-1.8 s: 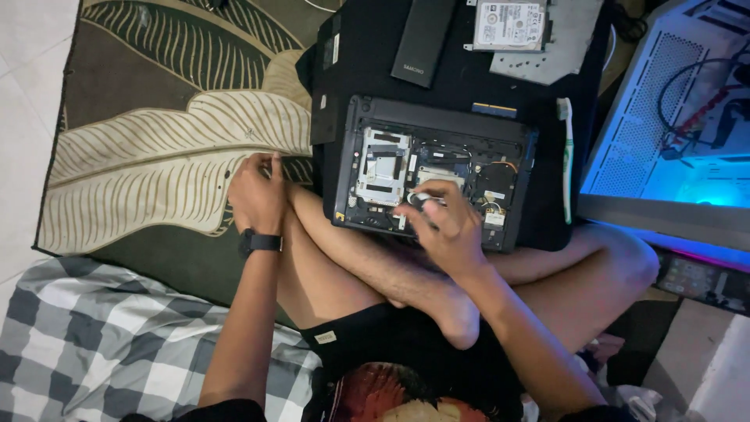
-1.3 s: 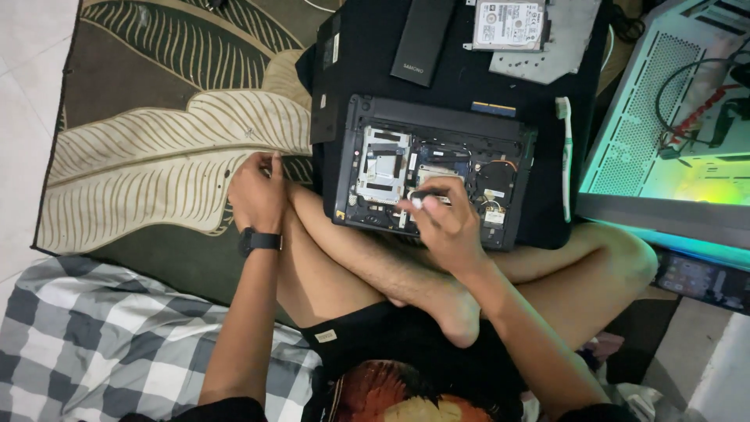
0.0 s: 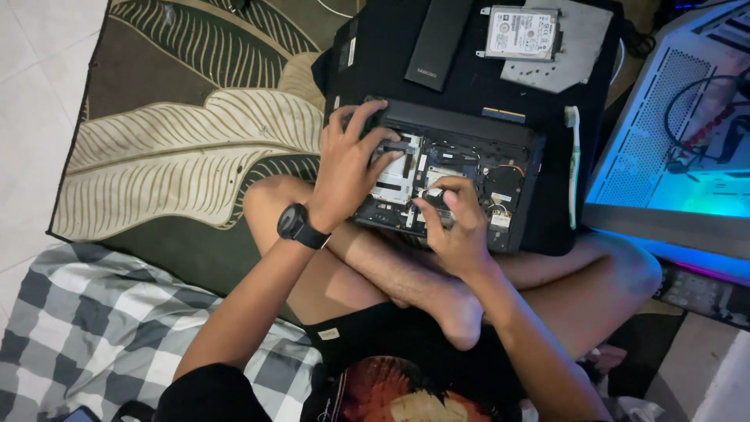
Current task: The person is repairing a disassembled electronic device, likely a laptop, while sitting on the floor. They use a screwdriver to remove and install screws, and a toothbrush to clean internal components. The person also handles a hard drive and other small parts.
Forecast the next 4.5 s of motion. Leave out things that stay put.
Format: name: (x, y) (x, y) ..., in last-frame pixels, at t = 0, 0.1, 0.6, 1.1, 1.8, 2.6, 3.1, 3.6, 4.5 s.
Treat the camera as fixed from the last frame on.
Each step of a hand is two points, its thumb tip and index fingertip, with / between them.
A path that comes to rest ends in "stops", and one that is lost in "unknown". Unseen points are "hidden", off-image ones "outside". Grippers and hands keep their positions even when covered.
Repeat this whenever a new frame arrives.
black and white screwdriver: (438, 198) (437, 197) (439, 193) (436, 196) (445, 190) (479, 174) (571, 215) (592, 248) (494, 172)
small ribbon cable with white tag: (396, 145) (397, 144) (398, 140) (448, 96) (480, 85) stops
left hand: (396, 153)/(394, 144) (398, 150)/(395, 143) (408, 154)/(393, 122) (436, 98)/(443, 70) (466, 94)/(478, 66) (419, 202)/(418, 185) (514, 125)/(512, 123) (540, 70)/(536, 59) (422, 186)/(421, 162)
right hand: (418, 202)/(444, 187) (420, 201)/(446, 187) (422, 203)/(456, 184) (427, 204)/(443, 188) (426, 197)/(464, 179) (456, 181)/(534, 155) (541, 215)/(645, 219) (556, 254)/(642, 241) (468, 181)/(536, 155)

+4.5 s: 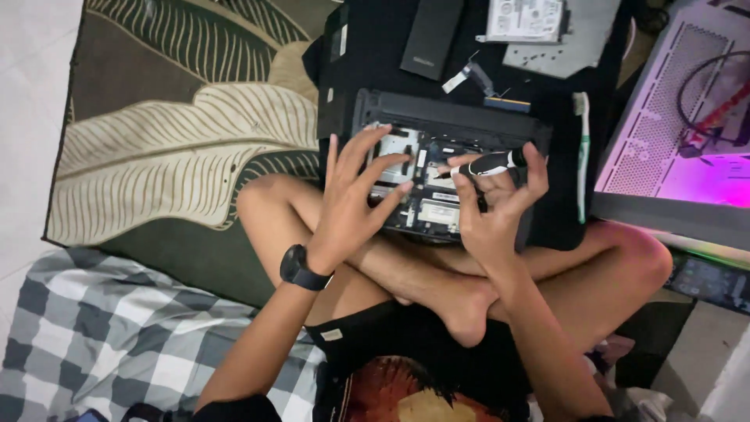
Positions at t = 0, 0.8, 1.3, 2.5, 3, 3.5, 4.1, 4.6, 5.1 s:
black and white screwdriver: (487, 165) (556, 160) (583, 213) (520, 206) (560, 174) (538, 156) (519, 164) (493, 176) (496, 173)
left hand: (410, 183)/(408, 158) (400, 183)/(407, 161) (394, 178)/(405, 165) (394, 173)/(405, 163) (390, 158)/(395, 141) (396, 138)/(395, 103) stops
right hand: (461, 175)/(533, 146) (528, 161)/(615, 150) (556, 220)/(635, 211) (498, 210)/(569, 196) (529, 180)/(615, 160) (517, 161)/(594, 136) (504, 176)/(561, 152) (469, 177)/(498, 170) (477, 175)/(515, 162)

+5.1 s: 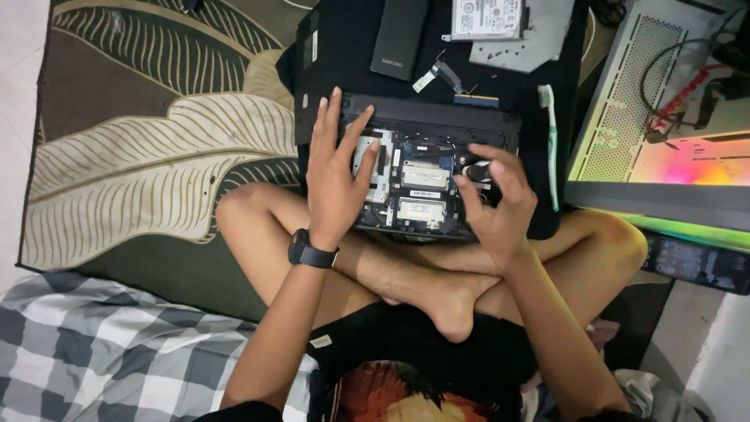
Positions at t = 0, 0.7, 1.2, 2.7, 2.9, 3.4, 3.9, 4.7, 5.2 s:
black and white screwdriver: (477, 172) (494, 169) (491, 166) (491, 158) (530, 163) (601, 197) (548, 193) (519, 181) (519, 181)
left hand: (374, 139)/(372, 107) (374, 142)/(372, 108) (374, 142)/(372, 109) (348, 160)/(352, 135) (397, 197)/(405, 178) (473, 210)/(479, 202) (499, 67)/(494, 58) (494, 38)/(496, 29) (316, 183)/(322, 174)
right hand: (459, 175)/(495, 161) (474, 179)/(524, 153) (473, 177)/(522, 148) (476, 174)/(528, 140) (503, 174)/(597, 148) (574, 203)/(688, 187) (527, 221)/(585, 177) (521, 204)/(559, 167) (362, 244)/(363, 217)

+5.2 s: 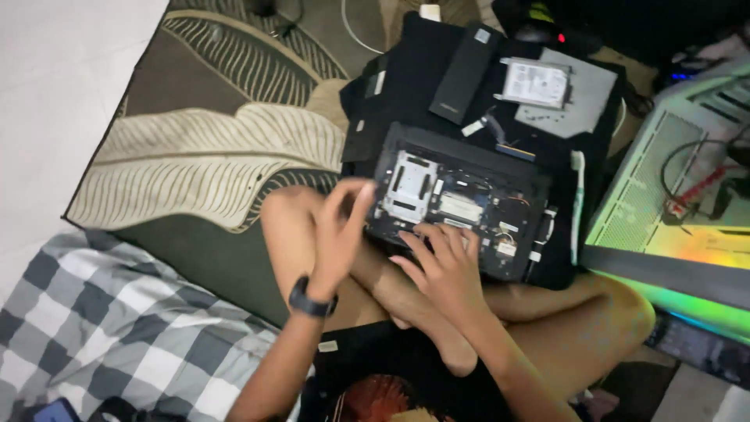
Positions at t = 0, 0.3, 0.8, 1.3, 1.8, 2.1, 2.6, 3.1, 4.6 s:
black laptop with exposed internals: (457, 203) (442, 205) (438, 200) (430, 200) (433, 198) (434, 199) (436, 201) (445, 198) (425, 190)
left hand: (371, 192)/(376, 186) (354, 254)/(353, 238) (360, 238)/(355, 216) (361, 226)/(357, 203) (358, 225)/(348, 195) (362, 220)/(358, 200) (360, 220)/(346, 192) (361, 218)/(350, 194) (456, 242)/(470, 206)
right hand: (393, 256)/(400, 232) (373, 239)/(381, 216) (374, 238)/(383, 214) (368, 228)/(374, 198) (365, 221)/(373, 191) (365, 221)/(376, 191) (415, 235)/(423, 203) (462, 245)/(438, 217) (515, 221)/(504, 204)

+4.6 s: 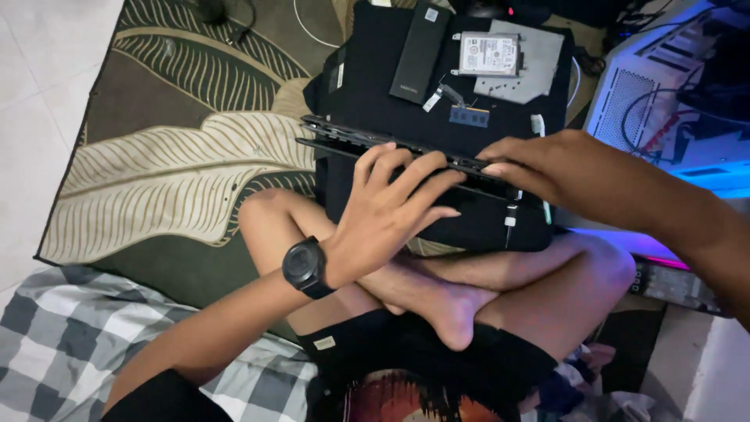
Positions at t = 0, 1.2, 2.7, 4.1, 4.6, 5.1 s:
black laptop with exposed internals: (410, 161) (408, 180) (402, 179) (400, 176) (399, 175) (385, 181)
left hand: (449, 207)/(457, 168) (435, 205)/(441, 200) (410, 216)/(416, 219) (417, 206)/(418, 210) (421, 206)/(422, 208) (411, 217)/(405, 218)
right hand: (504, 177)/(490, 163) (517, 216)/(498, 189) (510, 241)/(485, 228) (478, 234)/(469, 199) (472, 238)/(461, 207) (462, 231)/(455, 199)

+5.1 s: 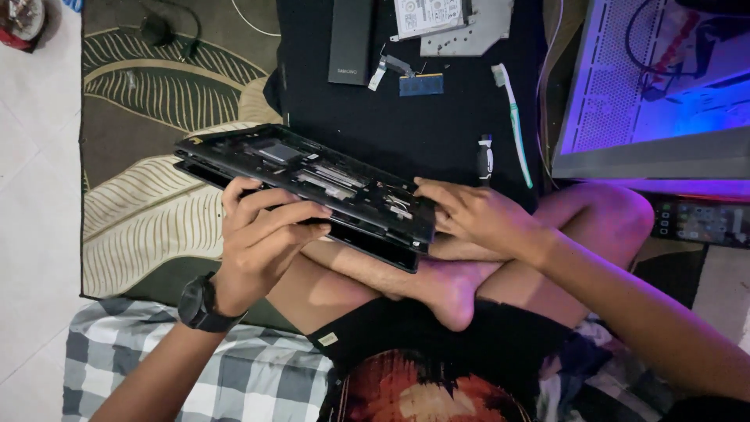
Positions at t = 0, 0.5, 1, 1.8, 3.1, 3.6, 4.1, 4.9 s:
black laptop with exposed internals: (312, 188) (302, 191) (303, 190) (292, 196) (305, 203) (306, 203) (301, 204) (295, 204)
left hand: (329, 230)/(329, 230) (315, 236)/(329, 233) (320, 240)/(324, 239) (321, 238)/(325, 233) (315, 239)/(330, 235) (317, 240)/(331, 238) (320, 240)/(325, 236) (349, 254)/(344, 234)
right hand: (427, 215)/(409, 182) (422, 237)/(400, 205) (376, 228)/(368, 195) (349, 208)/(353, 191) (272, 169)/(263, 147) (273, 170)/(272, 153) (263, 174)/(270, 159) (267, 180)/(272, 158)

